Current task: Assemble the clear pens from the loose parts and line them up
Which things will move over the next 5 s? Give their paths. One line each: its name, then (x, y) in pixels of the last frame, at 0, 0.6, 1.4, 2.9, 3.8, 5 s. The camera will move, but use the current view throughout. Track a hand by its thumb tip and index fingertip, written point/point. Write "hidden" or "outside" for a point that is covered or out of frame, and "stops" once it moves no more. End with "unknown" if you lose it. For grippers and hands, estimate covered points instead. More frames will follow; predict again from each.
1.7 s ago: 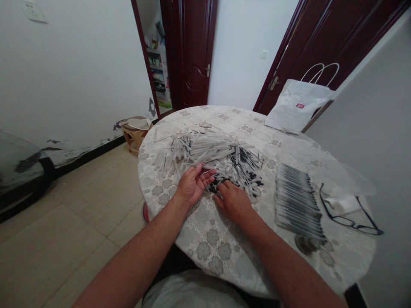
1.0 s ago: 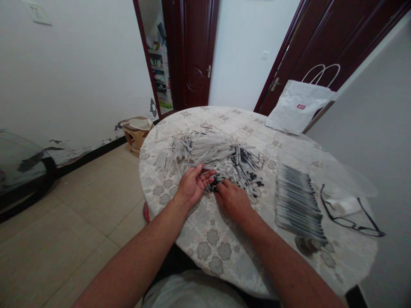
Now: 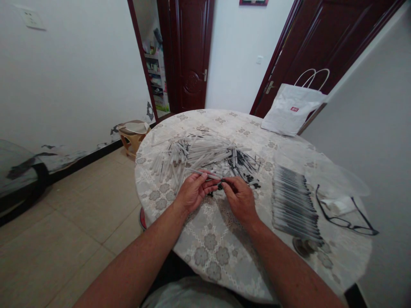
clear pen barrel: (207, 176) (207, 175) (207, 177) (209, 178) (209, 177) (241, 164)
left hand: (209, 174)/(209, 174) (211, 176)/(211, 174) (214, 180)/(216, 179) (214, 179)/(215, 179) (217, 181)/(218, 179) (225, 201)/(228, 200)
right hand: (225, 184)/(222, 181) (225, 184)/(221, 181) (228, 183)/(225, 193) (228, 183)/(226, 190) (229, 184)/(227, 193) (249, 175)/(246, 172)

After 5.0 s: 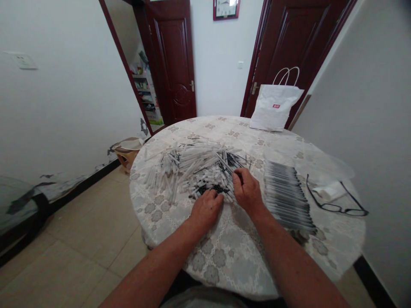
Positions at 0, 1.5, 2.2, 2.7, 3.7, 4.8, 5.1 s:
clear pen barrel: (227, 167) (201, 184) (205, 184) (287, 195) hidden hidden hidden
left hand: (219, 204)/(222, 203) (190, 176)/(191, 174) (199, 179)/(200, 176) (192, 179)/(192, 178) (189, 186)/(193, 182) (187, 182)/(188, 174) (186, 181)/(186, 176)
right hand: (235, 176)/(233, 173) (212, 193)/(209, 188) (212, 192)/(210, 192) (288, 197)/(284, 197) (274, 195)/(271, 194) (241, 179)/(243, 182) (241, 177)/(240, 177)

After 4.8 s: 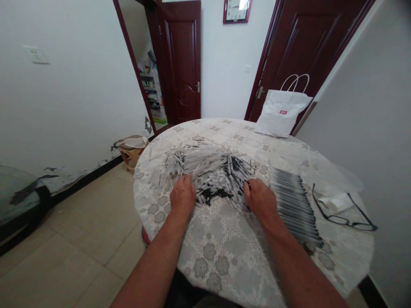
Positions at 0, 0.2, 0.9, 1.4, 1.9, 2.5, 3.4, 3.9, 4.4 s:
clear pen barrel: hidden hidden (192, 173) (198, 182) (195, 175) (196, 176) (211, 185) (211, 192) (202, 181)
thin black ink refill: hidden hidden (241, 178) (232, 183) (232, 180) (229, 181) (221, 187) hidden hidden
left hand: (192, 184)/(193, 176) (191, 183)/(191, 178) (194, 179)/(194, 177) (202, 179)/(206, 177) (198, 173)/(202, 175) (193, 172)/(199, 174) (205, 180)/(211, 182) (219, 195)/(223, 200) (207, 182)/(211, 185)
right hand: (247, 184)/(248, 187) (247, 182)/(246, 183) (246, 183)/(243, 182) (250, 183)/(246, 186) (250, 182)/(246, 186) (250, 185)/(245, 185) (230, 193)/(224, 188) (223, 206)/(223, 206) (237, 189)/(234, 188)

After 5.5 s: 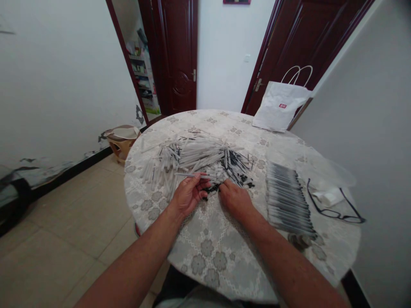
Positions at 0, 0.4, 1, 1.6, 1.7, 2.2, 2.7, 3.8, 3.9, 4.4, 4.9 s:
clear pen barrel: (196, 176) (202, 180) (201, 182) (201, 183) (203, 183) (203, 183) (205, 186) (205, 185) (205, 185) (204, 186) (213, 181)
left hand: (201, 175)/(205, 175) (209, 180)/(212, 179) (213, 184)/(216, 182) (214, 185)/(216, 184) (213, 185)/(217, 184) (213, 185)/(216, 184) (215, 188)/(219, 187) (216, 188)/(219, 186) (216, 188)/(219, 187) (217, 189)/(220, 189) (213, 184)/(216, 188)

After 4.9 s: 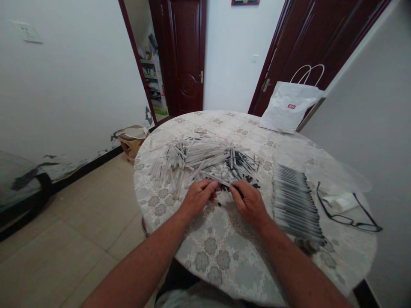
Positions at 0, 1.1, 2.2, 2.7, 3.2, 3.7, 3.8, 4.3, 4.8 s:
clear pen barrel: (218, 180) (238, 167) (235, 172) (227, 176) (229, 175) (232, 173) (229, 174) (219, 178) (218, 180)
left hand: (217, 183)/(220, 187) (219, 194)/(220, 196) (214, 174)/(215, 173) (209, 170)/(208, 165) (210, 171)/(209, 168) (210, 171)/(210, 168) (206, 169)/(205, 167) (204, 169)/(202, 170) (206, 167)/(208, 167)
right hand: (233, 189)/(230, 188) (254, 178)/(251, 174) (256, 179)/(254, 174) (245, 185)/(245, 181) (248, 183)/(248, 180) (252, 181)/(252, 178) (246, 183)/(247, 180) (236, 188)/(236, 185) (231, 192)/(225, 185)

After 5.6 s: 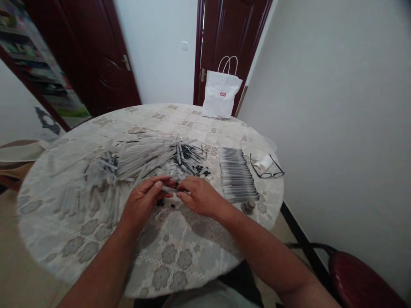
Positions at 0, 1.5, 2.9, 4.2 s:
left hand: (163, 183)/(167, 178) (134, 178)/(137, 177) (174, 195)/(177, 189) (135, 187)/(137, 182)
right hand: (179, 193)/(177, 194) (180, 184)/(184, 179) (194, 173)/(191, 172) (190, 179)/(187, 174)

